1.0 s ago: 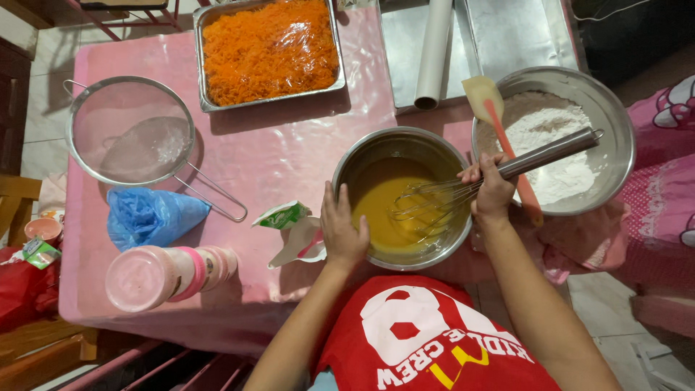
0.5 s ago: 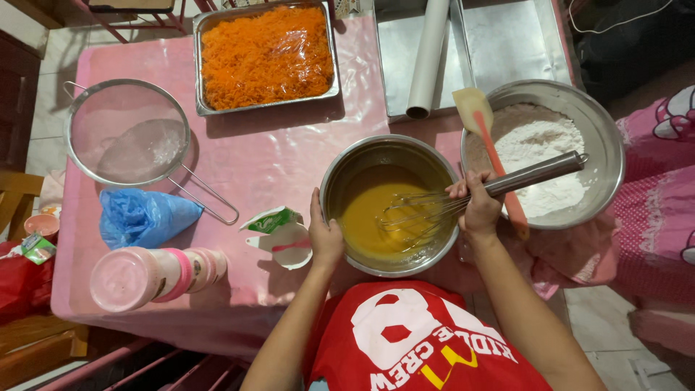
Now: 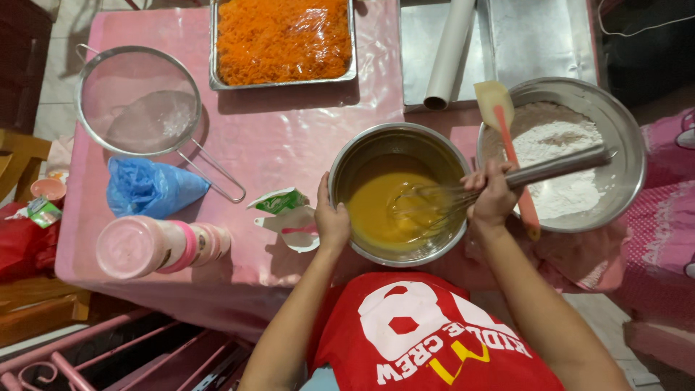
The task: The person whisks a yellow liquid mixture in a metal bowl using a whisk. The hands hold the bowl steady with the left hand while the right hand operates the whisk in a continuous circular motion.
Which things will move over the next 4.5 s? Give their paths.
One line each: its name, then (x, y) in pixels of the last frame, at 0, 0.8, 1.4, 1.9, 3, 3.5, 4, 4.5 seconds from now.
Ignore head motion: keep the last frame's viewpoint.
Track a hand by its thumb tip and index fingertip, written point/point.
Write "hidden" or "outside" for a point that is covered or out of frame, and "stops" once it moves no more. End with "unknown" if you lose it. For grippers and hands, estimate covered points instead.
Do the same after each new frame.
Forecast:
metal balloon whisk: (497, 182) (488, 142) (471, 175) (452, 163) (475, 175) (449, 167) (501, 140) (443, 173)
left hand: (339, 207)/(325, 171) (338, 208)/(329, 170) (337, 202)/(337, 158) (336, 203)/(332, 160) stops
right hand: (492, 158)/(496, 173) (470, 124)/(473, 140) (450, 156)/(452, 176) (440, 141)/(437, 156) (452, 156)/(455, 170) (440, 142)/(433, 161) (495, 115)/(487, 138) (434, 151)/(430, 169)

